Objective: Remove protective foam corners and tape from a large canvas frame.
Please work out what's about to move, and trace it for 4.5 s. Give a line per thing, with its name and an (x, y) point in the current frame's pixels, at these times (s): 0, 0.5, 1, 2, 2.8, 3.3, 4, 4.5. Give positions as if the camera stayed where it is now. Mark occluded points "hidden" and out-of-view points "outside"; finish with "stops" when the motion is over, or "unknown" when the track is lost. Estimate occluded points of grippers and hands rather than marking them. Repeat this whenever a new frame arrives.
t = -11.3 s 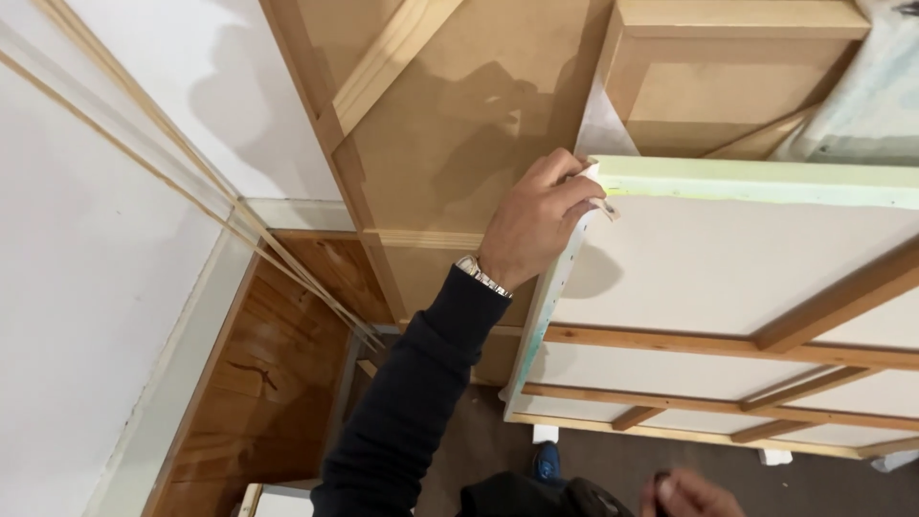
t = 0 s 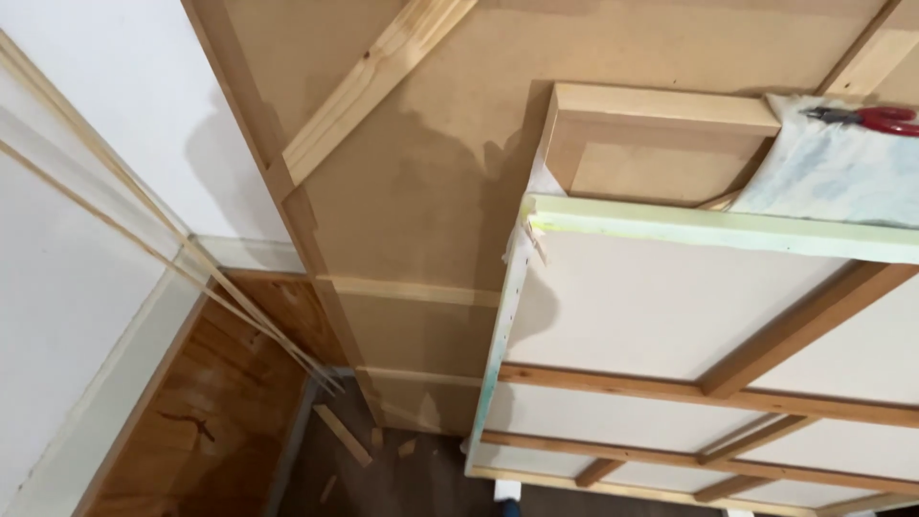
thin metal screwdriver: hidden hidden (633, 489) (567, 274) (550, 264) (546, 287) (541, 305) (546, 285)
crumpled white corner tape: (533, 233) (533, 233) (533, 233) (526, 223) (525, 238) (520, 268) (517, 291) (520, 288)

